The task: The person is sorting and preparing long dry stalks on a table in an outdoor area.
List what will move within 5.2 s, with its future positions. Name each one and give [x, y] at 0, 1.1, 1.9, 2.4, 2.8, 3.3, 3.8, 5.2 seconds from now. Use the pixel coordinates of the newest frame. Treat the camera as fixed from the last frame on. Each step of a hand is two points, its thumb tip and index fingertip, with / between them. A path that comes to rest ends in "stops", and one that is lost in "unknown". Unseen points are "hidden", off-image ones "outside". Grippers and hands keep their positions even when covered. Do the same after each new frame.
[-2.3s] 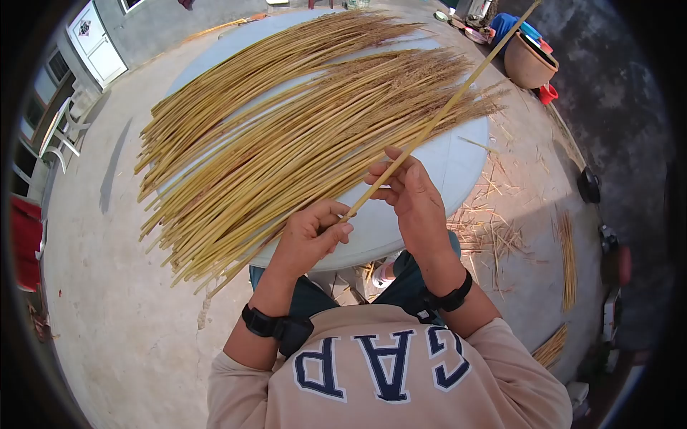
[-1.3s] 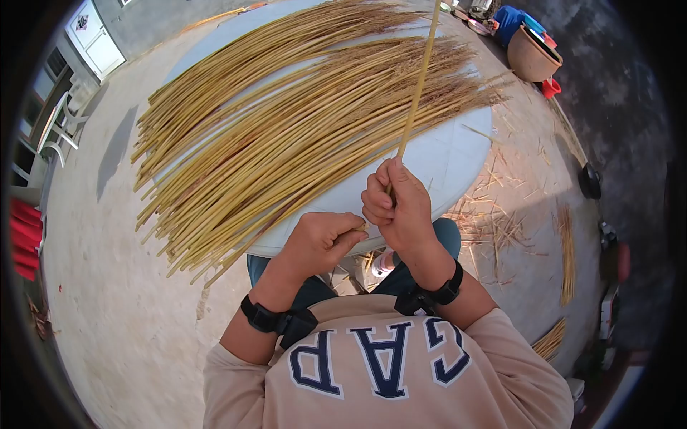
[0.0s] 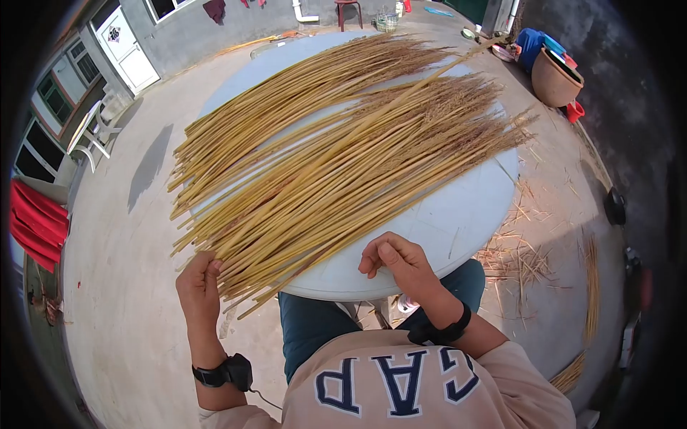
long dry stalk: hidden hidden hidden hidden [285, 134] [284, 123] [252, 78] [486, 165]
left hand: [225, 257]/[224, 256] [226, 226]/[226, 205] [178, 201]/[180, 194] [189, 213]/[188, 208] [180, 208]/[181, 203] [159, 213]/[161, 216] [117, 217]/[114, 210] [396, 265]/[394, 257]
right hand: [387, 242]/[369, 253] [372, 255]/[366, 259] [371, 257]/[365, 261] unknown

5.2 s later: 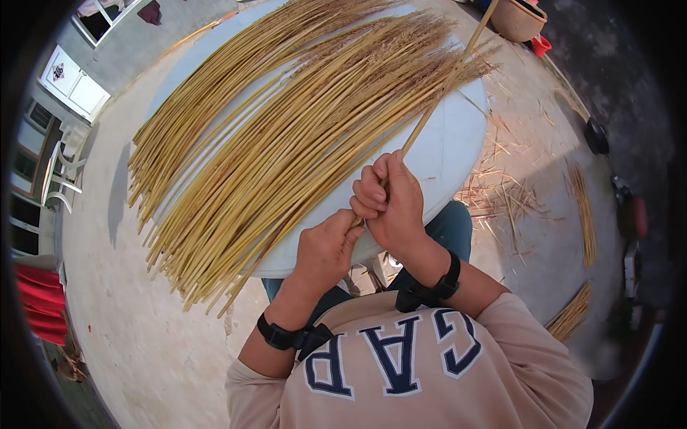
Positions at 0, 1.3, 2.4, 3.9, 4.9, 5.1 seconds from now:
long dry stalk: [440, 94] [424, 97] hidden hidden hidden hidden
left hand: [359, 228]/[356, 220] [296, 235]/[291, 228] [128, 311]/[123, 293] [142, 215]/[139, 214] [97, 246]/[101, 246] [93, 245]/[97, 245]
right hand: [401, 150]/[382, 175] [400, 174]/[363, 195] [347, 195]/[337, 213] [334, 214]/[331, 223] stops

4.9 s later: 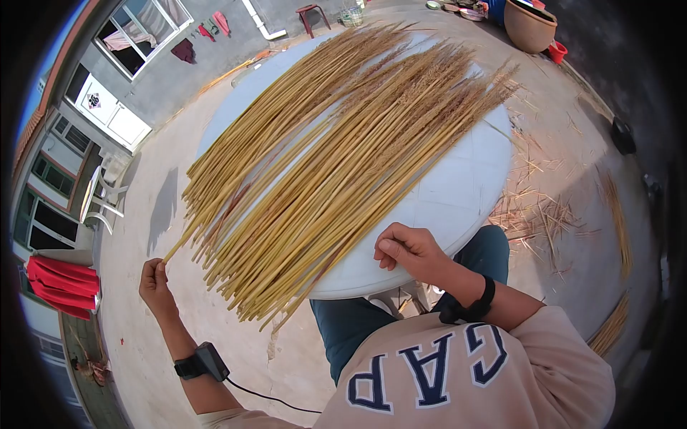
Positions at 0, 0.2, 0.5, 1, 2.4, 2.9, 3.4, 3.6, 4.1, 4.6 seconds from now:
long dry stalk: [252, 156] [251, 148] [229, 104] [285, 104] [330, 143] [325, 142] [277, 163] [275, 170] [283, 187] [299, 178]
left hand: [155, 264]/[160, 264] [151, 262]/[156, 263] [153, 262]/[158, 264] [268, 255]/[280, 264] [367, 185]/[367, 189] [368, 187]/[367, 189] [352, 214]/[355, 212] [351, 217]/[351, 213] [336, 215]/[340, 211] [350, 221]/[350, 216]
right hand: [384, 243]/[381, 250] [385, 243]/[381, 251] [385, 244]/[381, 252] [385, 242]/[374, 237] [392, 244]/[394, 241] [396, 244]/[396, 240] [396, 257]/[396, 253] [397, 255]/[399, 251] [471, 175]/[471, 161] [381, 261]/[384, 258]

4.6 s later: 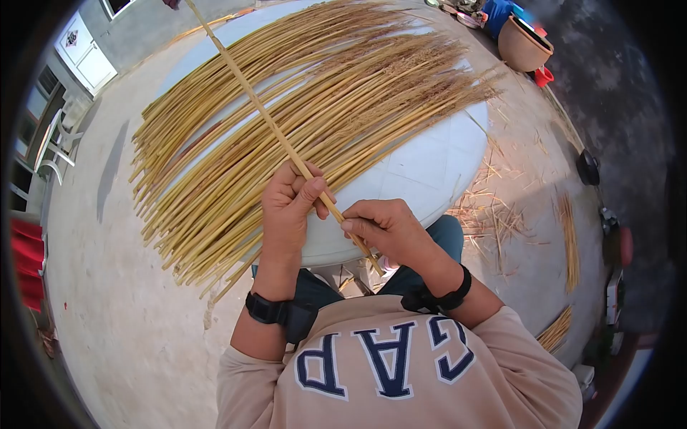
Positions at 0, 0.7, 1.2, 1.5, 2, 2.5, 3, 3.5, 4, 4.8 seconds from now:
long dry stalk: [269, 120] [267, 101] [277, 106] [292, 107] [319, 105] [309, 114] [310, 115] [310, 115] [300, 117] [232, 152]
left hand: [319, 177]/[318, 172] [341, 189]/[329, 169] [341, 194]/[333, 166] [341, 196]/[337, 168] [352, 206]/[346, 159] [333, 183]/[334, 185] [338, 185]/[337, 193] [339, 191]/[339, 183] [348, 194]/[343, 192] [294, 168]/[300, 157]
right hand: [346, 227]/[349, 225] [349, 217]/[351, 216] [355, 211]/[353, 218] [352, 203]/[357, 200] [345, 186]/[347, 190] [353, 200]/[360, 197] [352, 203]/[358, 200] [350, 205]/[346, 211] [355, 209]/[357, 208] [520, 150]/[515, 153]

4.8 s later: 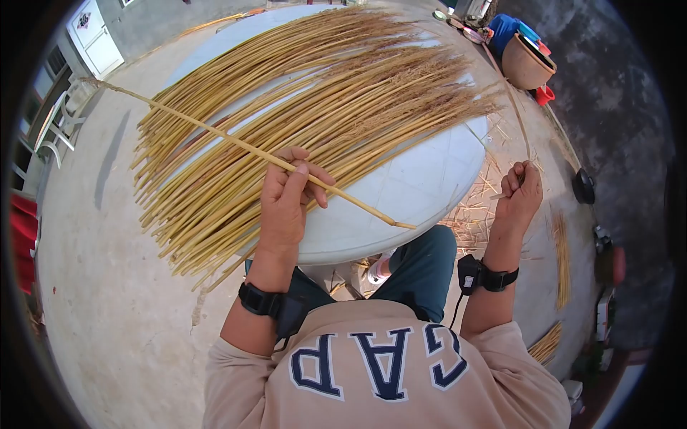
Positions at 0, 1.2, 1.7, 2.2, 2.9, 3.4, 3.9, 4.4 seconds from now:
long dry stalk: [242, 144] [289, 125] [298, 127] [301, 130] [261, 139] [273, 120] [275, 124] [280, 125]
left hand: [301, 164]/[306, 154] [320, 170]/[322, 162] [328, 174]/[328, 164] [336, 181]/[333, 165] [301, 163]/[299, 149] [320, 173]/[320, 155] [323, 176]/[326, 158] [320, 177]/[330, 156]
right hand: [517, 161]/[512, 164] [342, 219]/[346, 218] [346, 223]/[348, 220] [352, 217]/[358, 213] [535, 165]/[518, 156] [341, 215]/[339, 219] [355, 202]/[348, 218] [357, 204]/[349, 222]

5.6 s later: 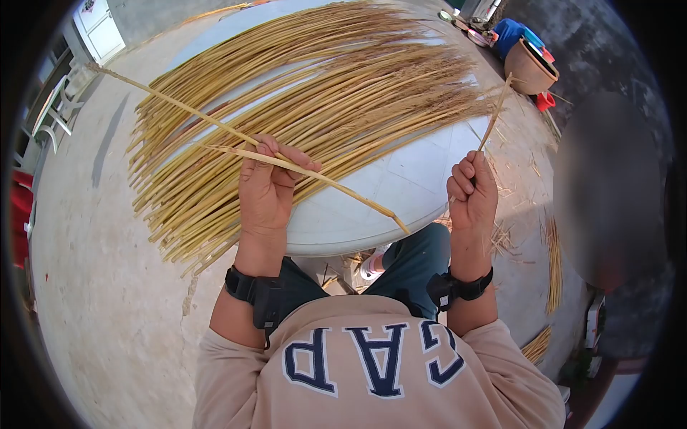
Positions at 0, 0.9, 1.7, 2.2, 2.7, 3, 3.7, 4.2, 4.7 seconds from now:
long dry stalk: [245, 137] [290, 118] [246, 139] [243, 134] [222, 158] [231, 128] [246, 100] [216, 67] [302, 131]
thin dry sheath strip: [295, 168] [329, 132] [508, 131] hidden hidden hidden hidden hidden hidden
left hand: [268, 146]/[281, 154] [340, 177]/[341, 169] [283, 152]/[292, 151] [284, 149]/[290, 147] [299, 166]/[310, 165] [277, 151]/[291, 150] [284, 151]/[289, 152] [200, 150]/[204, 142] [208, 201]/[202, 194]
right hand: [488, 154]/[476, 157] [359, 188]/[352, 192] [497, 153]/[489, 152] [389, 211]/[384, 205] [394, 199]/[391, 198] [388, 214]/[381, 209] [474, 161]/[453, 154] [397, 176]/[387, 174] [398, 177]/[390, 175]

